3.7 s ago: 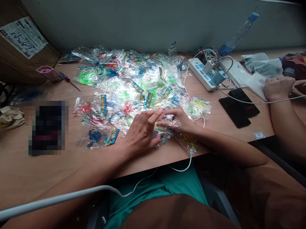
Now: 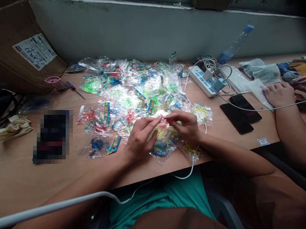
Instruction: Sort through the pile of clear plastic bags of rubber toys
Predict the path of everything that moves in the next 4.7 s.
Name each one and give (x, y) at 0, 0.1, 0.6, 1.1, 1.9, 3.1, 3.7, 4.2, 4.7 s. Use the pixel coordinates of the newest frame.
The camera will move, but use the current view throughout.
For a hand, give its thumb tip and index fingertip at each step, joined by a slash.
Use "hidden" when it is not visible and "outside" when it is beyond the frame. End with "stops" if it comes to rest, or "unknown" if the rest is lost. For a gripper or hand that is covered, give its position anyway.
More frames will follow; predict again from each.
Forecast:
clear bag with yellow rubber toy: (163, 131) (162, 130) (162, 133) (162, 136) (162, 136) (168, 120) (169, 133) stops
clear bag with dark blue rubber toy: (100, 145) (100, 145) (100, 145) (100, 145) (100, 145) (100, 145) (100, 145) (100, 145) (117, 133)
clear bag with yellow rubber toy: (191, 151) (191, 151) (191, 151) (191, 151) (191, 151) (191, 151) (191, 151) (191, 151) (195, 143)
left hand: (157, 131)/(165, 116) (156, 130)/(165, 116) (157, 128)/(165, 125) (157, 129)/(160, 123) (159, 127)/(153, 127) (159, 137)/(159, 113) (116, 172)/(111, 157) (126, 179)/(114, 162) (144, 148)/(117, 124)
right hand: (166, 121)/(164, 116) (167, 122)/(163, 120) (163, 131)/(160, 125) (167, 129)/(170, 125) (165, 127)/(161, 127) (176, 107)/(176, 97) (171, 119)/(166, 113) (176, 126)/(173, 105) (189, 147)/(189, 124)

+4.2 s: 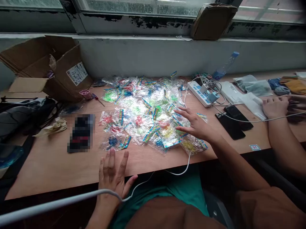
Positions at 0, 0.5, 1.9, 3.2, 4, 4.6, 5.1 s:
clear bag with yellow rubber toy: (169, 134) (169, 134) (165, 129) hidden hidden hidden hidden
clear bag with dark blue rubber toy: (115, 142) (128, 134) (138, 129) (133, 132) hidden hidden hidden
clear bag with blue rubber toy: (158, 142) (158, 142) (167, 141) (159, 138) stops
clear bag with yellow rubber toy: (191, 145) (189, 143) (183, 140) hidden hidden hidden hidden
left hand: (135, 170)/(127, 152) (149, 146)/(131, 125) (162, 155)/(162, 134) (158, 146)/(157, 128) (159, 144)/(159, 120) (161, 135)/(160, 116) (160, 134)/(160, 116)
right hand: (175, 129)/(173, 112) (187, 148)/(188, 129) (184, 149)/(184, 138) (163, 143)/(158, 122) (161, 136)/(157, 119) stops

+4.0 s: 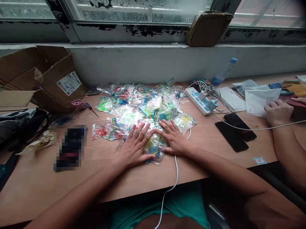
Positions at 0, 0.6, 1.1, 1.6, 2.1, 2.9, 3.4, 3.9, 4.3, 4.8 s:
left hand: (155, 158)/(155, 132) (158, 147)/(157, 126) (157, 146)/(157, 127) (157, 149)/(159, 130) (153, 142)/(157, 131) (153, 134)/(151, 129) (151, 134)/(143, 136) (149, 135)/(145, 131) (148, 136)/(143, 125) (147, 129)/(141, 116)
right hand: (158, 148)/(154, 130) (159, 145)/(155, 127) (159, 146)/(155, 128) (158, 143)/(155, 124) (160, 137)/(159, 121) (161, 133)/(162, 119) (165, 132)/(161, 132) (172, 129)/(169, 123) (165, 130)/(169, 115) (171, 123)/(181, 107)

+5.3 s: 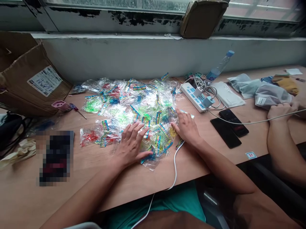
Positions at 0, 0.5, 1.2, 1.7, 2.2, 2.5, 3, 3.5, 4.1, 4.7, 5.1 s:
left hand: (153, 152)/(149, 128) (153, 151)/(150, 127) (152, 147)/(151, 128) (152, 146)/(150, 130) (149, 143)/(152, 130) (147, 141)/(151, 141) (149, 142)/(150, 142) (150, 141)/(149, 142) (149, 141)/(147, 142) (148, 140)/(147, 140) (148, 139)/(145, 139)
right hand: (172, 122)/(176, 108) (176, 121)/(171, 115) (182, 114)/(177, 110) (170, 126)/(162, 124) (156, 140)/(153, 126) (156, 139)/(152, 125) (157, 142)/(155, 122) (155, 144)/(151, 129) (155, 144)/(151, 128) (156, 143)/(151, 128) (157, 141)/(152, 129)

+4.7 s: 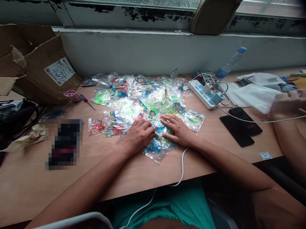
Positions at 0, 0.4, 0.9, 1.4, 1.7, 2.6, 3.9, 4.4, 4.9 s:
left hand: (155, 132)/(153, 132) (154, 131)/(151, 131) (153, 132)/(153, 130) (155, 135)/(154, 128) (156, 135)/(153, 128) (150, 127)/(147, 126) (148, 126)/(149, 123) (147, 126)/(145, 126) (146, 126)/(141, 111)
right hand: (162, 135)/(158, 121) (163, 134)/(158, 121) (166, 128)/(162, 121) (166, 129)/(161, 121) (165, 128)/(162, 122) (164, 128)/(161, 122) (164, 135)/(160, 121) (169, 124)/(175, 109) (169, 123)/(175, 107)

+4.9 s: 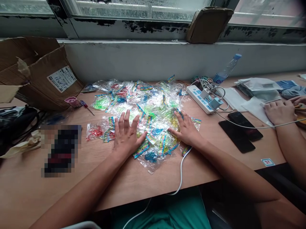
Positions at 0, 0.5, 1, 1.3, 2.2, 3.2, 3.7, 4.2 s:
clear bag with yellow rubber toy: hidden hidden hidden hidden (182, 120) (186, 111) (190, 109) (188, 111)
left hand: (145, 131)/(140, 116) (146, 132)/(140, 115) (147, 132)/(144, 120) (146, 132)/(144, 121) (148, 132)/(148, 123) (161, 165)/(168, 142) (160, 154)/(165, 138) (159, 153)/(164, 138)
right hand: (168, 128)/(174, 112) (170, 128)/(171, 113) (173, 125)/(170, 114) (177, 119)/(184, 106) (180, 121)/(183, 115) (187, 112)/(187, 107) (190, 109)/(192, 107) (186, 114)/(193, 117)

